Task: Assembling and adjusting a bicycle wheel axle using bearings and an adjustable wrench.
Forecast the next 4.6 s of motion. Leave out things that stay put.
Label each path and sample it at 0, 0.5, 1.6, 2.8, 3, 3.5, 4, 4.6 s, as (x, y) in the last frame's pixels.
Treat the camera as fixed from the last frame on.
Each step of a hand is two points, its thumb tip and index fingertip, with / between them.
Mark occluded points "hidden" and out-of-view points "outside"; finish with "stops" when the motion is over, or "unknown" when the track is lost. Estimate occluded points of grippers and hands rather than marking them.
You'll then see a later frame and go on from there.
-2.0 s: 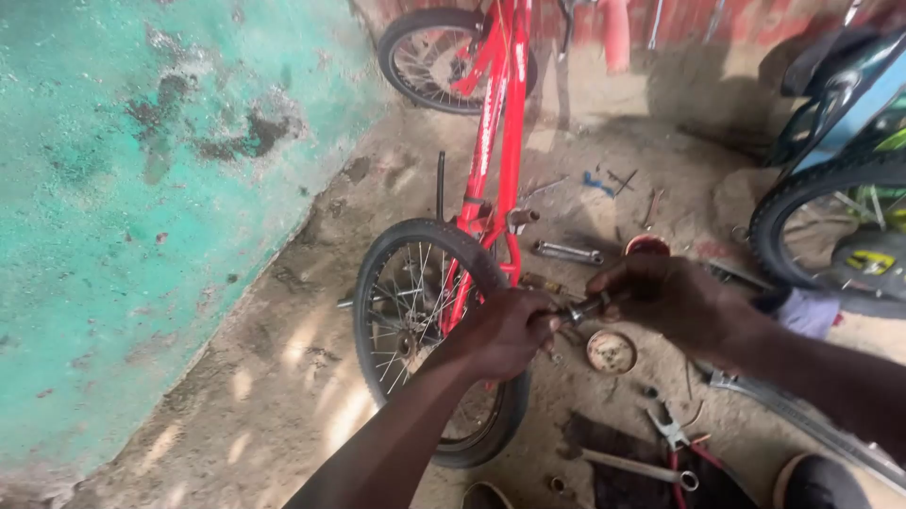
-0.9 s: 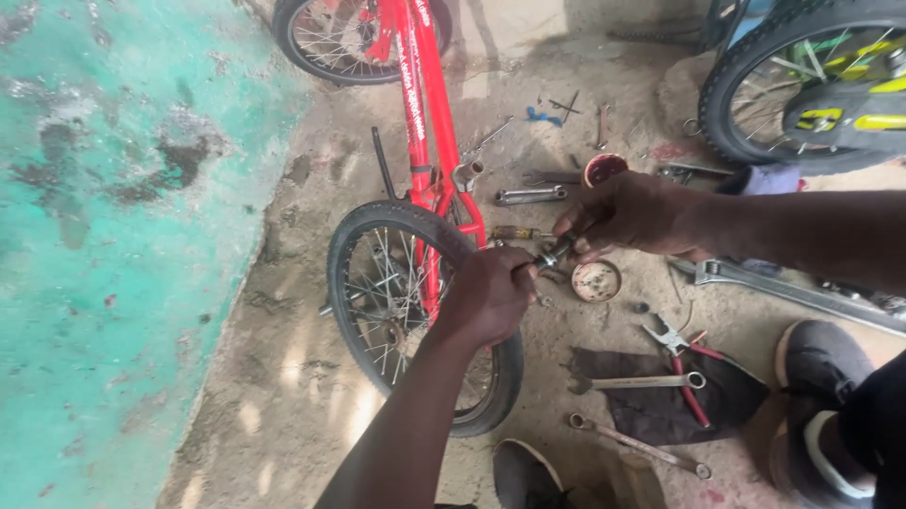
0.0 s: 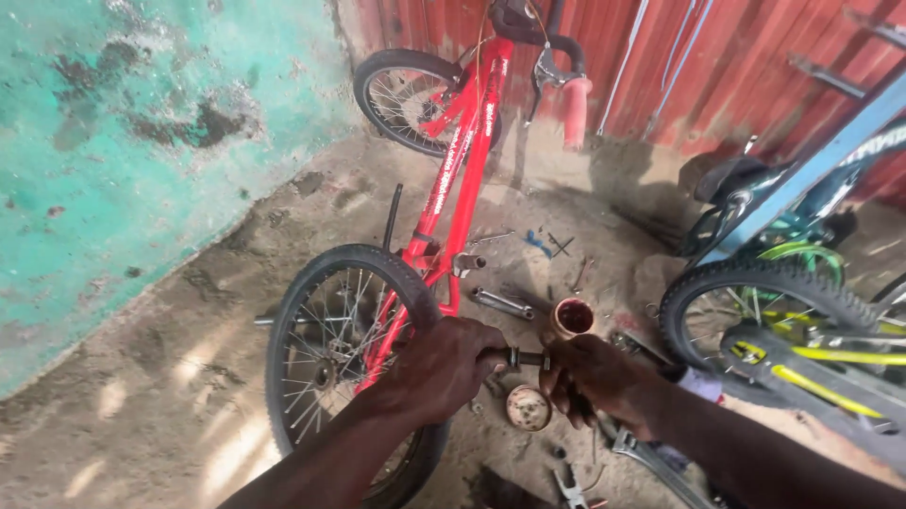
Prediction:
metal axle with cones and nuts: (512, 358) (497, 362) (492, 371) (486, 364) (486, 365) (483, 358) (487, 355) (493, 358)
left hand: (491, 364)/(500, 355) (478, 373)/(478, 365) (472, 386)/(488, 384) (456, 370)/(470, 377) (458, 373)/(466, 382) (461, 368)/(464, 376) (467, 368)/(473, 373) (473, 372)/(479, 380)
right hand: (544, 335)/(552, 390) (535, 359)/(536, 385) (514, 394)/(505, 360) (522, 380)/(511, 355) (527, 395)/(518, 357) (539, 370)/(537, 342) (540, 361)/(532, 333) (529, 377)/(541, 350)

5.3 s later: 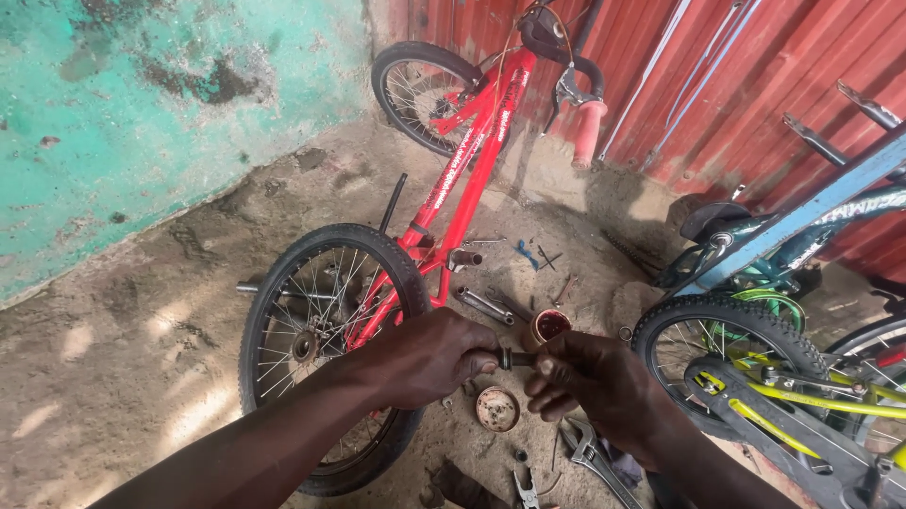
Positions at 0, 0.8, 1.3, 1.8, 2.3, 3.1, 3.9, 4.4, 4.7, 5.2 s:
metal axle with cones and nuts: (505, 358) (516, 374) (514, 372) (514, 358) (514, 374) (512, 383) (512, 383) (512, 370) (509, 369) (510, 360)
left hand: (484, 365)/(488, 373) (498, 381)/(499, 384) (492, 384)/(499, 379) (495, 372)/(510, 361) (494, 387)/(484, 396) (488, 388)/(486, 397) (485, 388)/(478, 396) (490, 379)/(488, 381) (485, 380)/(483, 378) (485, 370)/(511, 345)
right hand: (541, 366)/(533, 377) (557, 365)/(551, 405) (560, 376)/(557, 410) (550, 407)/(554, 374) (549, 390)/(539, 369) (549, 363)/(547, 428) (555, 354)/(535, 408) (555, 357)/(542, 417) (537, 353)/(533, 410) (540, 348)/(545, 407)

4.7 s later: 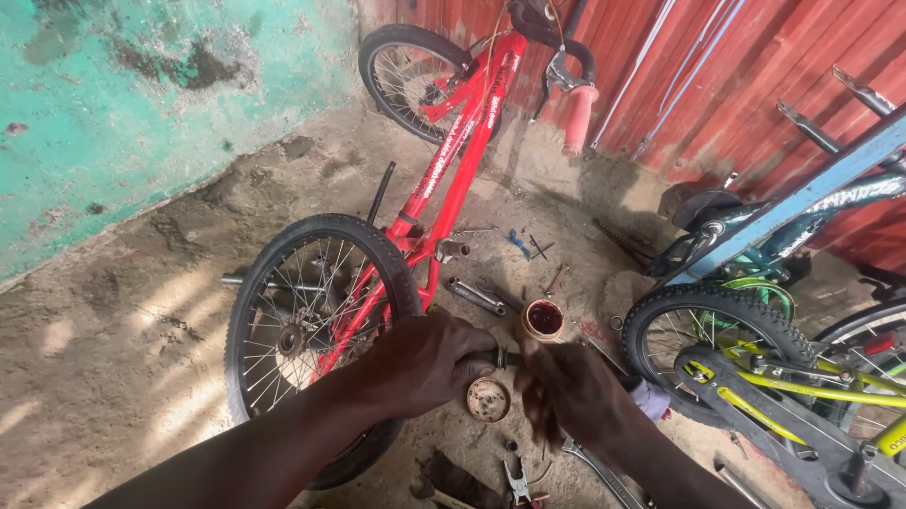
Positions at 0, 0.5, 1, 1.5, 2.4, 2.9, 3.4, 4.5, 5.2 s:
left hand: (476, 369)/(474, 367) (476, 358)/(502, 333) (479, 358)/(488, 360) (473, 364)/(477, 363) (488, 368)/(476, 373) (473, 359)/(474, 359) (471, 363)/(473, 367) (474, 369)/(478, 374) (481, 372)/(474, 375)
right hand: (528, 341)/(524, 398) (531, 336)/(536, 395) (525, 359)/(537, 396) (528, 373)/(525, 351) (517, 385)/(531, 345) (533, 374)/(528, 351) (525, 371)/(526, 381) (526, 350)/(524, 400) (529, 343)/(533, 399)

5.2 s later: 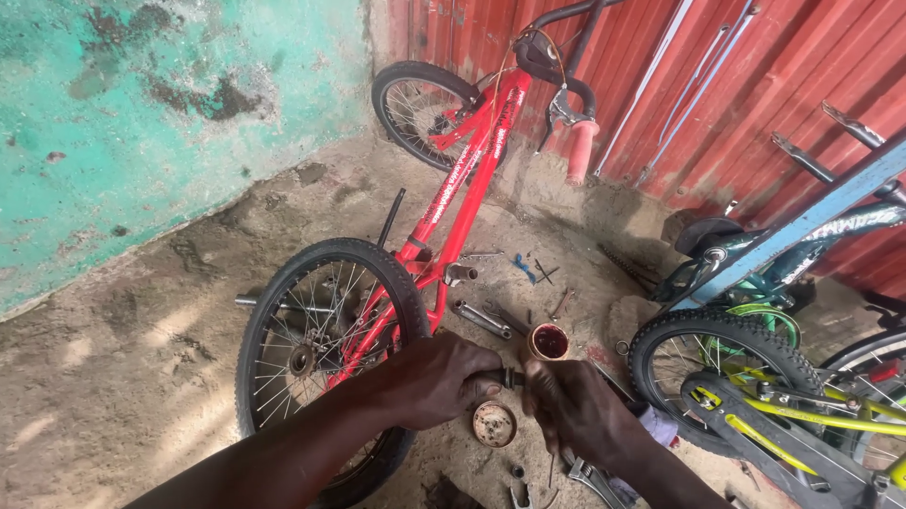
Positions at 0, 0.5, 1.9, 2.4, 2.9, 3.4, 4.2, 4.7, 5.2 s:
right hand: (532, 363)/(536, 420) (530, 401)/(532, 374) (541, 374)/(535, 430) (534, 366)/(518, 389) (514, 409)/(515, 384) (527, 409)/(525, 370) (530, 381)/(527, 413) (528, 406)/(526, 373) (508, 421)/(523, 380)

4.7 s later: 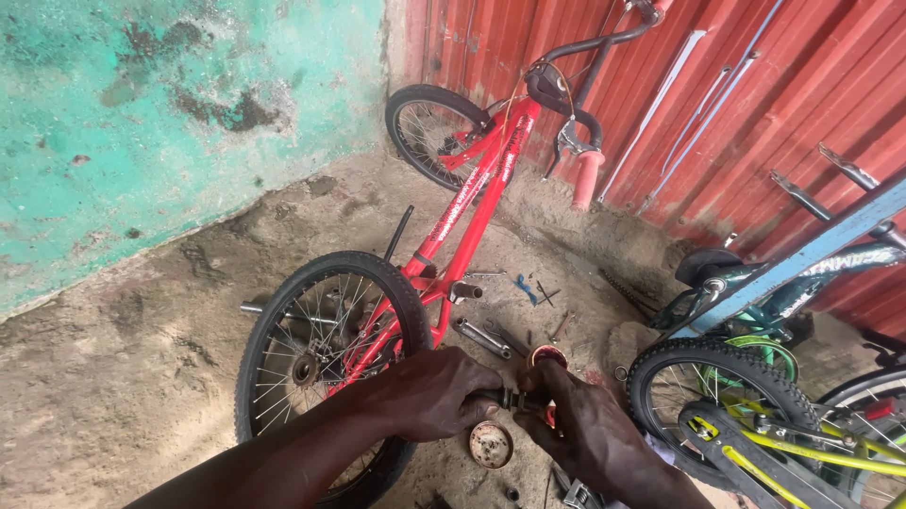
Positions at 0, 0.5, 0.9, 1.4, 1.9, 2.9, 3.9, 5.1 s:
left hand: (477, 409)/(475, 411) (476, 410)/(482, 413) (479, 411)/(475, 414) (475, 416)/(468, 418) (478, 409)/(476, 417) (483, 403)/(474, 405) (497, 401)/(494, 401) (495, 401)/(500, 395)
right hand: (528, 423)/(527, 390) (508, 437)/(524, 397) (533, 429)/(526, 383) (519, 456)/(518, 411) (524, 448)/(522, 409) (523, 434)/(524, 393) (527, 421)/(532, 377) (525, 405)/(524, 399)

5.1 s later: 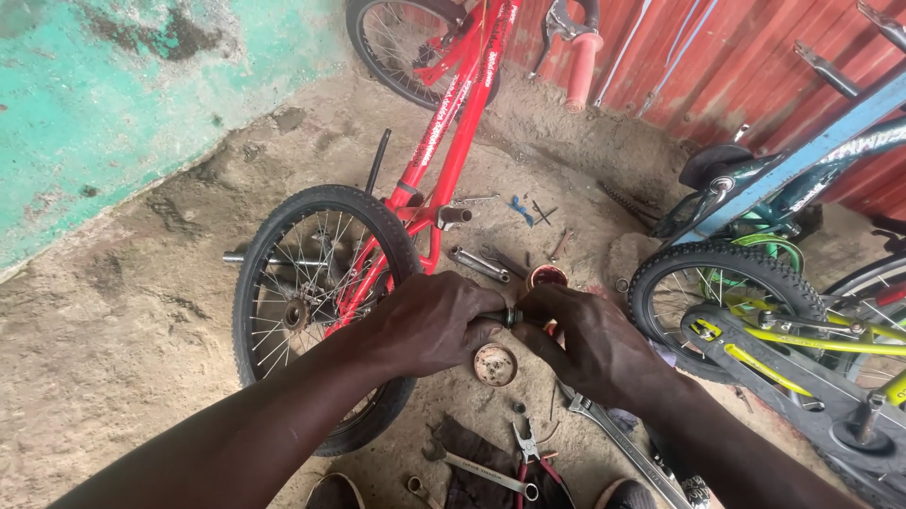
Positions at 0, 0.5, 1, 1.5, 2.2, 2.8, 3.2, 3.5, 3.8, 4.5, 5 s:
metal axle with cones and nuts: (508, 317) (508, 319) (509, 320) (503, 321) (506, 321) (507, 328) (506, 326) (501, 283) (485, 277) (502, 256) (503, 255)
left hand: (489, 328)/(495, 321) (495, 325)/(494, 324) (488, 326)/(493, 329) (484, 330)/(485, 329) (484, 336)/(478, 339) (488, 337)/(487, 341) (489, 337)/(498, 335) (486, 306)/(487, 323) (468, 261)/(491, 261) (470, 259)/(492, 267) (473, 260)/(494, 275)
right hand: (521, 328)/(520, 323) (524, 333)/(522, 329) (509, 333)/(518, 336) (515, 345)/(521, 310) (511, 358)/(513, 312) (522, 326)/(519, 359) (513, 333)/(519, 345) (537, 289)/(523, 278) (531, 316)/(512, 315) (579, 286)/(580, 242) (579, 287)/(586, 242)

